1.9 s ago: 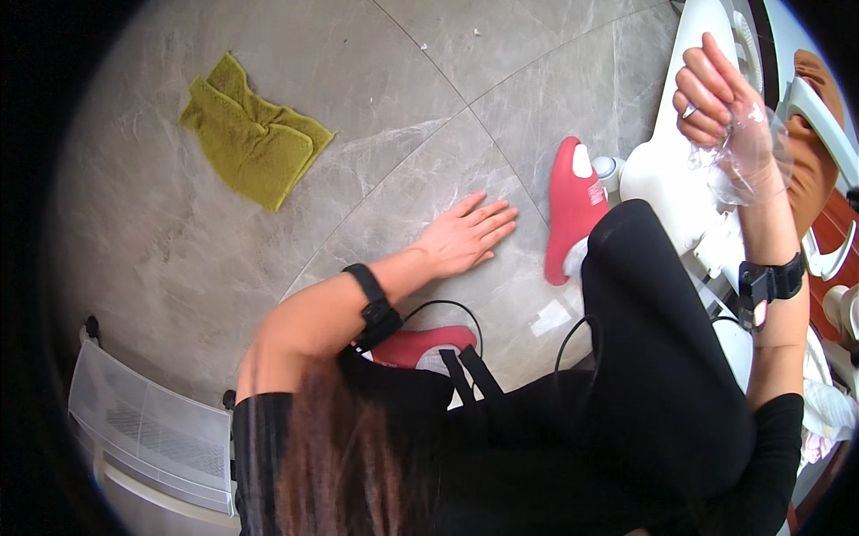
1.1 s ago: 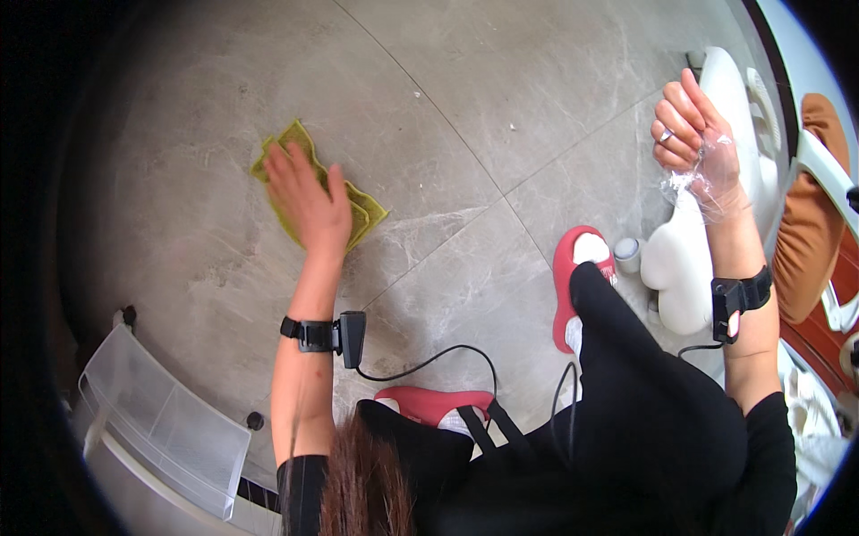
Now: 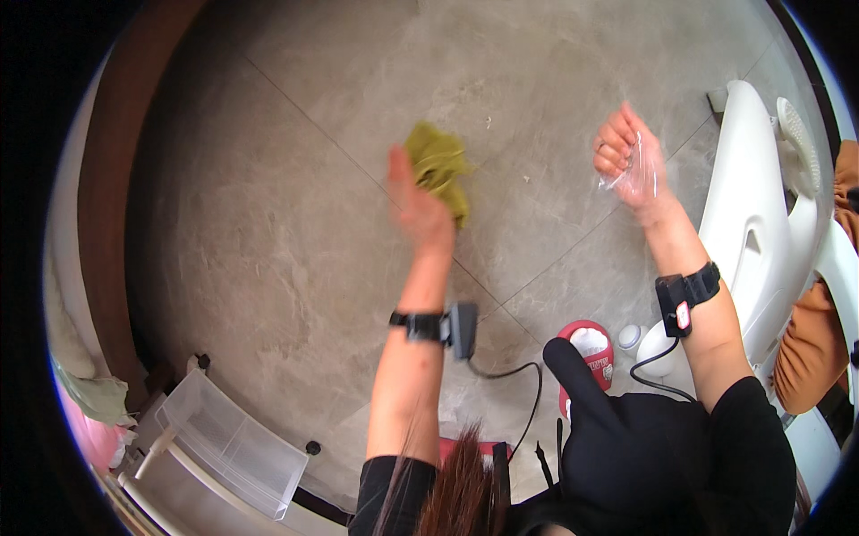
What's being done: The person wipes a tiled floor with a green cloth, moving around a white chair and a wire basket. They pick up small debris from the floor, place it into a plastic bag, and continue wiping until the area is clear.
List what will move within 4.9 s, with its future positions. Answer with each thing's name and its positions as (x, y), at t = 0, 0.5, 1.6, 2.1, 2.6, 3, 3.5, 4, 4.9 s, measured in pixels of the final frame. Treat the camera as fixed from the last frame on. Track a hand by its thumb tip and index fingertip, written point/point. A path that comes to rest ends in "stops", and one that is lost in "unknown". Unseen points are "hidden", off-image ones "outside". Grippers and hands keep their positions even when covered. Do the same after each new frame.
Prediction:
green cloth: (438, 167) (282, 206) (340, 124) (597, 138) (566, 188) (497, 135) (594, 203) (566, 263) (528, 211)
clear plastic bag: (628, 169) (637, 167) (656, 184) (694, 200) (680, 200) (675, 194) (684, 197) (676, 204) (633, 204)
left hand: (413, 183)/(393, 155) (299, 207)/(280, 197) (355, 153)/(342, 121) (576, 152)/(600, 145) (517, 197)/(555, 183) (476, 172)/(496, 140) (566, 245)/(596, 214) (548, 281)/(564, 271) (516, 237)/(522, 211)
right hand: (624, 103)/(632, 139) (645, 111)/(648, 142) (673, 138)/(673, 166) (711, 138)/(709, 172) (704, 138)/(704, 175) (700, 139)/(700, 173) (713, 144)/(711, 179) (711, 141)/(706, 179) (625, 136)/(628, 174)

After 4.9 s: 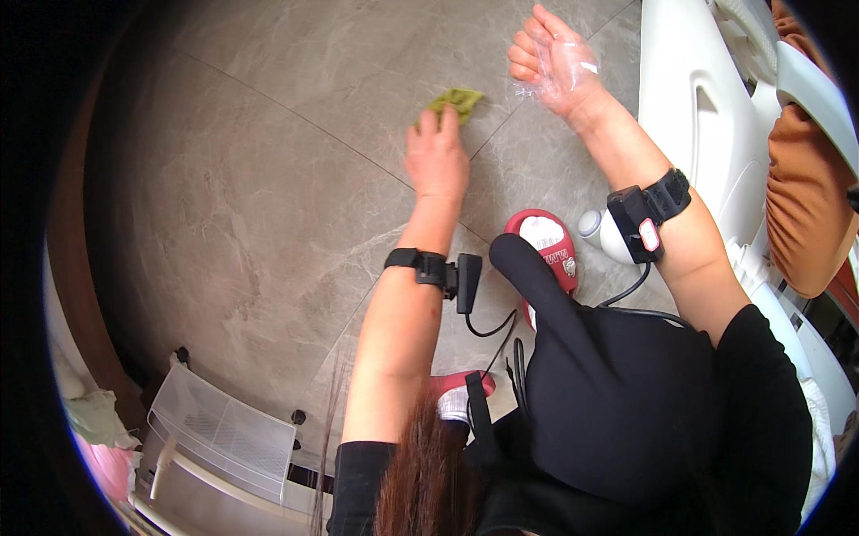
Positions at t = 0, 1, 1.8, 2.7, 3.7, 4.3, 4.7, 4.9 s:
green cloth: (452, 107) (369, 170) (342, 161) (465, 254) hidden hidden hidden hidden
clear plastic bag: (556, 70) (512, 100) (479, 182) (508, 275) hidden hidden hidden (799, 451)
left hand: (445, 136)/(446, 109) (366, 182)/(369, 172) (345, 173)/(328, 159) (457, 261)/(462, 253) unknown
right hand: (530, 7)/(542, 40) (467, 36)/(494, 74) (414, 162)/(450, 172) (469, 206)/(485, 246) unknown

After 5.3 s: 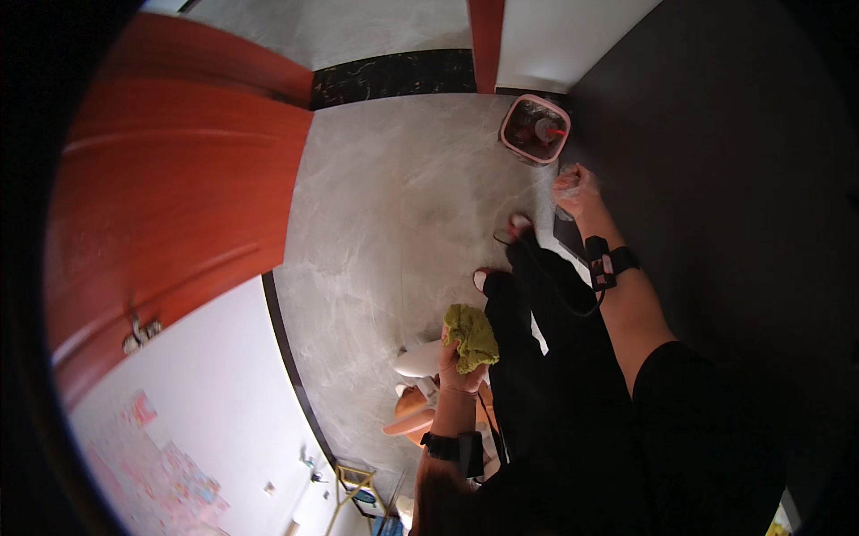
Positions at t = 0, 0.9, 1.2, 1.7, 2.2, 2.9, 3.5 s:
green cloth: (471, 336) (476, 164) (486, 150) (488, 137) (518, 133) (531, 141) (530, 124)
left hand: (453, 340)/(456, 310) (467, 159)/(474, 151) (476, 143)/(484, 136) (482, 129)/(490, 124) (512, 129)/(518, 126) (529, 140)/(526, 142) (531, 134)/(526, 132)
right hand: (573, 164)/(575, 174) (557, 124)/(555, 126) (551, 123)/(550, 123) (503, 114)/(502, 113) (545, 125)/(543, 125) (535, 146)/(536, 148) (552, 158)/(551, 159)

